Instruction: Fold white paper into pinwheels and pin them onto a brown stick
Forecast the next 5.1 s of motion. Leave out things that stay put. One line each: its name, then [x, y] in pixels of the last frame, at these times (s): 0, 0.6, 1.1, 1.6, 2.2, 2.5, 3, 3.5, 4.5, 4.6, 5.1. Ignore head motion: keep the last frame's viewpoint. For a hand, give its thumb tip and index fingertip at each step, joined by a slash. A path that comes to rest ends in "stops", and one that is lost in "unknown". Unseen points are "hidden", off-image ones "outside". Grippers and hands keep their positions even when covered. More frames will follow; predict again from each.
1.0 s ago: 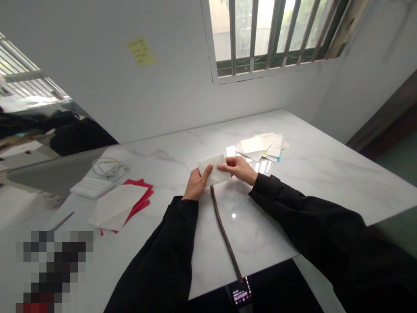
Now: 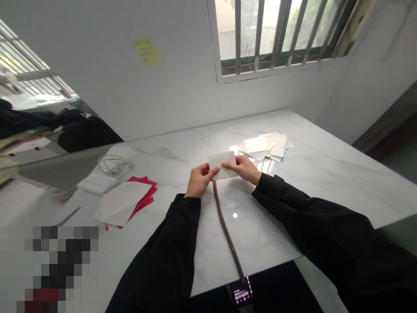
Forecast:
folded white paper pinwheel: [222, 165] [200, 159] [218, 166] [216, 167] [209, 163] [208, 163] [212, 165] [213, 165] [217, 167] stops
small metal pin: hidden [225, 170] hidden hidden hidden [230, 168] [230, 162] [225, 164] hidden hidden hidden
left hand: [221, 168]/[219, 165] [202, 161]/[200, 160] [217, 169]/[217, 167] [216, 167]/[215, 166] [210, 164]/[209, 164] [209, 164]/[208, 164] [212, 165]/[210, 164] [214, 167]/[212, 165] [221, 168]/[219, 165] stops
right hand: [221, 164]/[221, 166] [231, 153]/[231, 157] [222, 165]/[228, 170] [224, 161]/[225, 167] [226, 171]/[226, 169] [230, 167]/[230, 168] [228, 163]/[231, 163] [225, 164]/[226, 162] [220, 169]/[221, 170] stops

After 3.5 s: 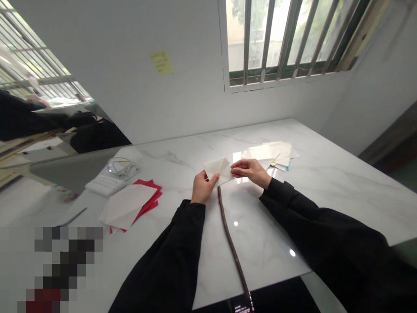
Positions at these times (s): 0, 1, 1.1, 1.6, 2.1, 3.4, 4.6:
right hand: [232, 170]/[232, 169] [226, 175]/[227, 176] [226, 175]/[227, 176] [227, 175]/[228, 175] [227, 172]/[230, 154] [227, 174]/[228, 168] [227, 172]/[226, 167]

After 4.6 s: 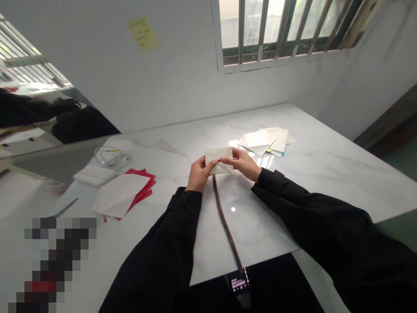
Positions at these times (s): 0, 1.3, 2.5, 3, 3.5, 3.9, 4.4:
folded white paper pinwheel: [219, 160] [225, 153] [227, 157] [229, 165] [228, 162] [228, 165] [225, 160]
brown wooden stick: [224, 223] [224, 223] [208, 217] [203, 218] [200, 220] [202, 221] [197, 221]
left hand: [219, 158]/[218, 156] [211, 165]/[207, 160] [213, 158]/[216, 150] [214, 162]/[217, 150] [219, 166]/[224, 153] [224, 169]/[226, 156] [218, 161]/[224, 155]
right hand: [220, 159]/[220, 155] [225, 152]/[225, 151] [228, 160]/[223, 158] [229, 167]/[227, 162] [228, 164]/[229, 160] [226, 163]/[229, 160] [225, 164]/[224, 158]

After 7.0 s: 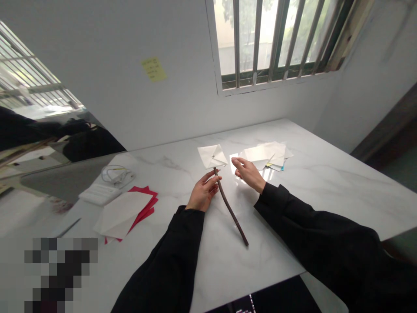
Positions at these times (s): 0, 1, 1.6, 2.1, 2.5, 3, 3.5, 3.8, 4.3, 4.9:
folded white paper pinwheel: [212, 156] [219, 158] [218, 158] [216, 158] [218, 158] [218, 158] [216, 158] [208, 157] [200, 169] [204, 170]
brown wooden stick: [229, 209] [228, 215] [227, 214] [227, 213] [227, 215] [227, 215] [226, 212] [233, 202] [235, 210] [240, 216]
small metal pin: [213, 156] [219, 157] [218, 157] [217, 158] [219, 158] [219, 158] [217, 158] [208, 156] [201, 168] [205, 170]
left hand: [221, 177]/[219, 171] [222, 178]/[222, 173] [222, 178]/[222, 173] [222, 178]/[220, 173] [223, 178]/[222, 173] [223, 179]/[222, 173] [222, 178]/[221, 172] [218, 176]/[215, 171] [201, 169]/[199, 167] [205, 171]/[204, 168]
right hand: [232, 159]/[229, 167] [238, 155]/[233, 161] [239, 153]/[237, 173] [237, 154]/[235, 174] [236, 157]/[233, 163] [237, 156]/[236, 164] [237, 154]/[240, 174] [219, 187]/[222, 200] [222, 208]/[233, 215] [226, 213]/[235, 222]

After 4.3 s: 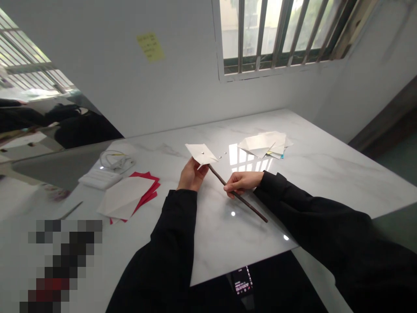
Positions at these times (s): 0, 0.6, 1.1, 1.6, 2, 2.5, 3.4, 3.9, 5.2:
folded white paper pinwheel: [201, 154] [206, 155] [215, 161] [222, 164] [223, 165] [223, 165] [225, 161] [226, 159] [220, 164]
brown wooden stick: [236, 193] [240, 198] [242, 210] [245, 219] [245, 220] [243, 222] [220, 212] stops
small metal pin: [203, 153] [206, 155] [216, 161] [222, 164] [223, 165] [223, 165] [225, 160] [226, 158] [222, 161]
left hand: [202, 154]/[200, 153] [207, 156]/[205, 154] [215, 158]/[216, 158] [220, 160]/[224, 159] [221, 160]/[224, 159] [221, 162]/[222, 162] [210, 161]/[209, 159] [216, 156]/[216, 154] [224, 163]/[219, 160]
right hand: [223, 191]/[233, 199] [228, 195]/[235, 205] [225, 161]/[222, 167] [226, 162]/[224, 164] [225, 164]/[224, 165] [225, 164]/[225, 165] [230, 161]/[230, 158] [231, 159]/[231, 154] [225, 167]/[223, 163]

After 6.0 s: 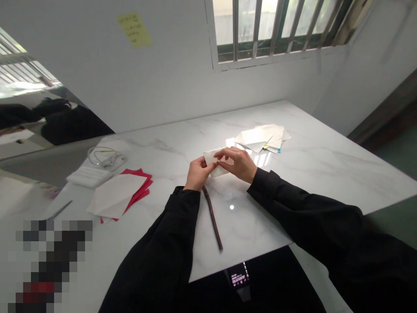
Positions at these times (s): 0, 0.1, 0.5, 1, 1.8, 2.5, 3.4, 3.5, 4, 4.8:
folded white paper pinwheel: [216, 162] [216, 162] [214, 162] [193, 152] [211, 155] [214, 157] [212, 157] [210, 158] [212, 158] [213, 156]
left hand: [221, 162]/[218, 157] [222, 162]/[219, 157] [218, 161]/[215, 157] [187, 150]/[185, 152] [207, 153]/[206, 148] [209, 159]/[205, 149] [199, 154]/[186, 141] [196, 155]/[187, 144] [197, 158]/[200, 155] [200, 156]/[195, 153]
right hand: [220, 163]/[215, 160] [220, 163]/[216, 161] [221, 158]/[218, 152] [232, 154]/[228, 149] [216, 163]/[219, 140] [229, 154]/[223, 141] [227, 156]/[221, 142] [227, 156]/[222, 145] [221, 159]/[219, 153] [223, 157]/[219, 148]

